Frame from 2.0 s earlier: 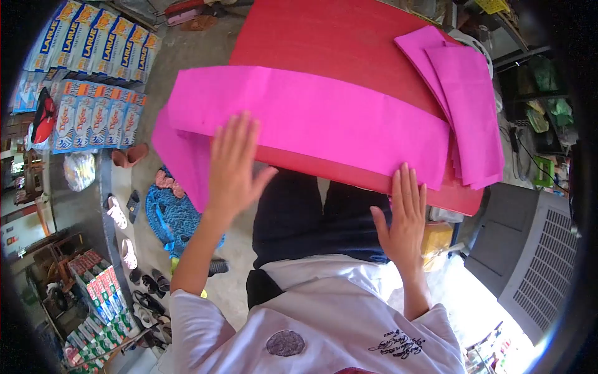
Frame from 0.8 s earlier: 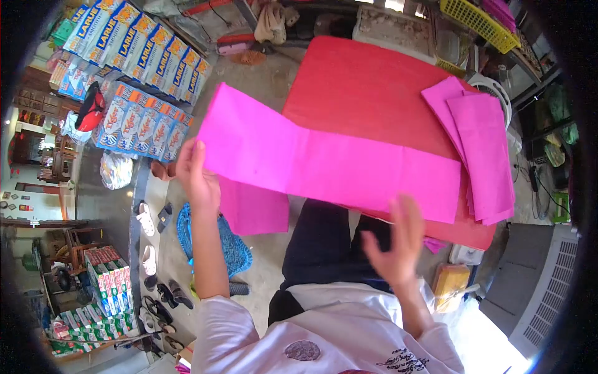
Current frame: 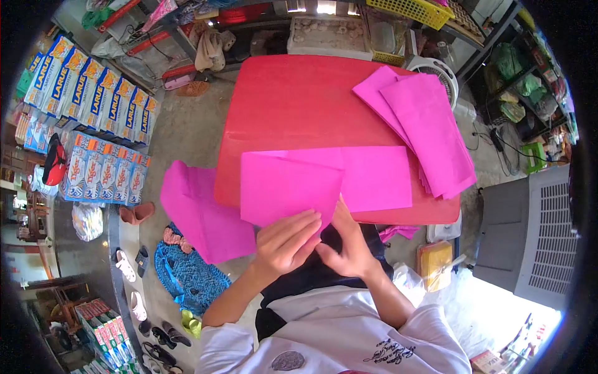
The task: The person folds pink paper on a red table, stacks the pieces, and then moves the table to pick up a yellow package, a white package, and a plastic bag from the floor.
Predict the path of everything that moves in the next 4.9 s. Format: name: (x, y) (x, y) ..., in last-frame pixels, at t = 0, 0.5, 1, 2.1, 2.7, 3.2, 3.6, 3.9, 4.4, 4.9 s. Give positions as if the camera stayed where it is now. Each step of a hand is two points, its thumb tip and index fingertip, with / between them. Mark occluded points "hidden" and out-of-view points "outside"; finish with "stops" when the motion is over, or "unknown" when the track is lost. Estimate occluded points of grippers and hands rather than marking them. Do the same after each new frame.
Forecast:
pink paper sheet: (313, 182) (319, 202) (354, 200) (327, 196) (327, 198) (325, 195) (329, 200) (337, 206) (332, 206) (334, 215)
left hand: (316, 233)/(317, 221) (266, 195)/(278, 159) (296, 210)/(293, 203) (280, 209)/(268, 196) (340, 168)/(331, 172) (322, 153)/(316, 158) (333, 153)/(326, 158) (344, 161)/(334, 167) (340, 167)/(330, 169) (343, 171)/(334, 172)
right hand: (316, 248)/(319, 209) (349, 229)/(345, 219) (402, 189)/(402, 189) (374, 154)/(377, 151) (371, 177)/(368, 175) (361, 159)/(360, 155) (373, 178)/(374, 133) (371, 162)/(368, 128) (360, 164)/(359, 154) (359, 173)/(362, 166)

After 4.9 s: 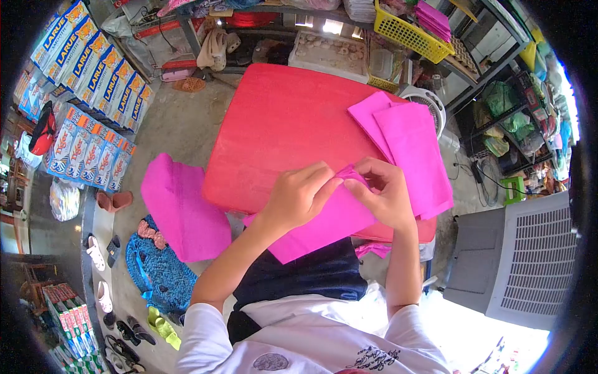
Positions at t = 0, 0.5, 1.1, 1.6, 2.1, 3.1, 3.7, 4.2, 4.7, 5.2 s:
pink paper sheet: (322, 221) (322, 219) (326, 220) (355, 205) (335, 204) (316, 178) (309, 185) stops
left hand: (335, 180)/(327, 181) (336, 179)/(325, 182) (337, 180)/(326, 183) (298, 231)/(286, 216) (264, 194)/(260, 176) (306, 229)/(290, 196) (332, 251)/(328, 214) (275, 193)/(249, 163) (319, 187)/(302, 152) (252, 167)/(230, 139)
right hand: (349, 184)/(353, 178) (350, 181)/(352, 171) (349, 180)/(347, 169) (427, 157)/(427, 152) (418, 158)/(415, 156) (375, 155)/(373, 153) (369, 157)/(368, 157) stops

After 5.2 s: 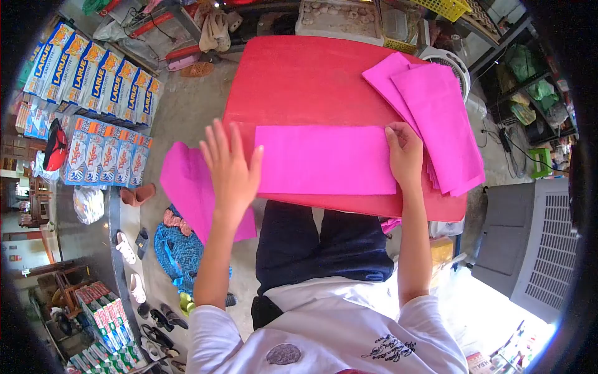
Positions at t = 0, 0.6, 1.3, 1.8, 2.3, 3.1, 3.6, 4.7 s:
left hand: (259, 149)/(231, 122) (275, 163)/(249, 133) (346, 171)/(327, 131) (299, 151)/(273, 115) (259, 152)/(231, 127) (342, 165)/(317, 127) (269, 147)/(238, 120) (269, 156)/(241, 127)

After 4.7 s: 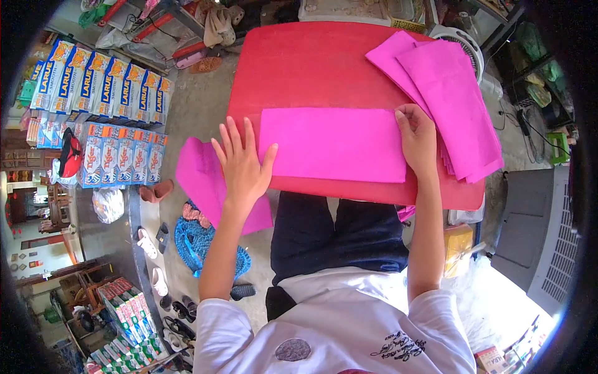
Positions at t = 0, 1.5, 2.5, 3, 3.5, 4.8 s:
pink paper sheet: (333, 143) (300, 197) (456, 119) (406, 119) (382, 121) hidden
stack of folded pink papers: (444, 103) (444, 103) (444, 103) (396, 102) (375, 108) (331, 87)
left hand: (274, 147)/(244, 119) (294, 211)/(300, 207) (350, 169)/(353, 148) (349, 128)/(350, 122) (372, 122)/(360, 111) (332, 108)/(257, 37)
right hand: (400, 113)/(399, 112) (333, 224)/(348, 218) (479, 105)/(492, 114) (425, 101)/(448, 103) (406, 108)/(423, 85) (372, 127)/(379, 86)

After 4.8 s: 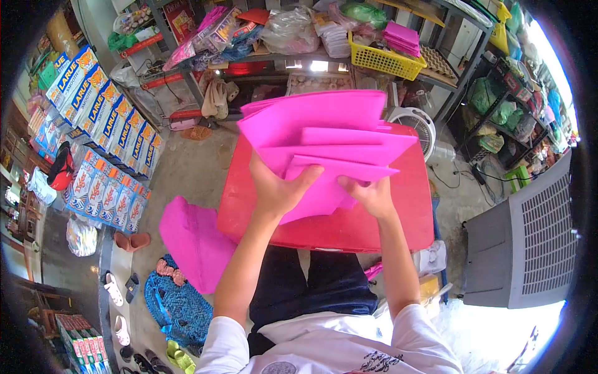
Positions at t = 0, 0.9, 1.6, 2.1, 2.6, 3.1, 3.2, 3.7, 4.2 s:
stack of folded pink papers: (322, 154) (319, 171) (292, 191) (282, 192) (280, 201) (278, 205) (279, 206) (279, 206) (284, 207)
left hand: (320, 165)/(288, 127) (326, 165)/(313, 139) (322, 190)/(310, 167) (335, 192)/(325, 170) (262, 132)/(246, 112) (250, 163)/(238, 160) (252, 164)/(240, 157) (256, 155)/(246, 153) (256, 169)/(254, 169)
right hand: (338, 182)/(343, 159) (365, 161)/(368, 148) (364, 172)/(360, 162) (327, 197)/(354, 153) (331, 199)/(333, 189) (332, 202)/(334, 190) stops

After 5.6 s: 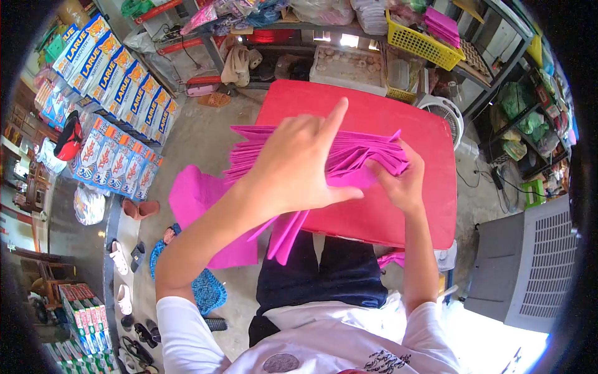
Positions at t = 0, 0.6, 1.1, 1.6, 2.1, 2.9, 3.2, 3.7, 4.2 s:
stack of folded pink papers: (322, 164) (377, 148) (336, 162) (336, 162) (336, 171) (326, 175) stops
left hand: (352, 187)/(346, 102) (298, 167)/(297, 136) (286, 156)/(277, 143) (299, 162)/(276, 148) (288, 136)/(281, 137) (322, 197)/(312, 164) (305, 180)/(283, 148) (336, 181)/(318, 148) (330, 182)/(320, 148)
right hand: (368, 162)/(374, 149) (439, 151)/(449, 136) (388, 161)/(391, 153) (385, 166)/(387, 159) (387, 163)/(387, 158) (373, 169)/(388, 154) (373, 169)/(387, 154) (374, 167)/(393, 149) (311, 180)/(331, 151)

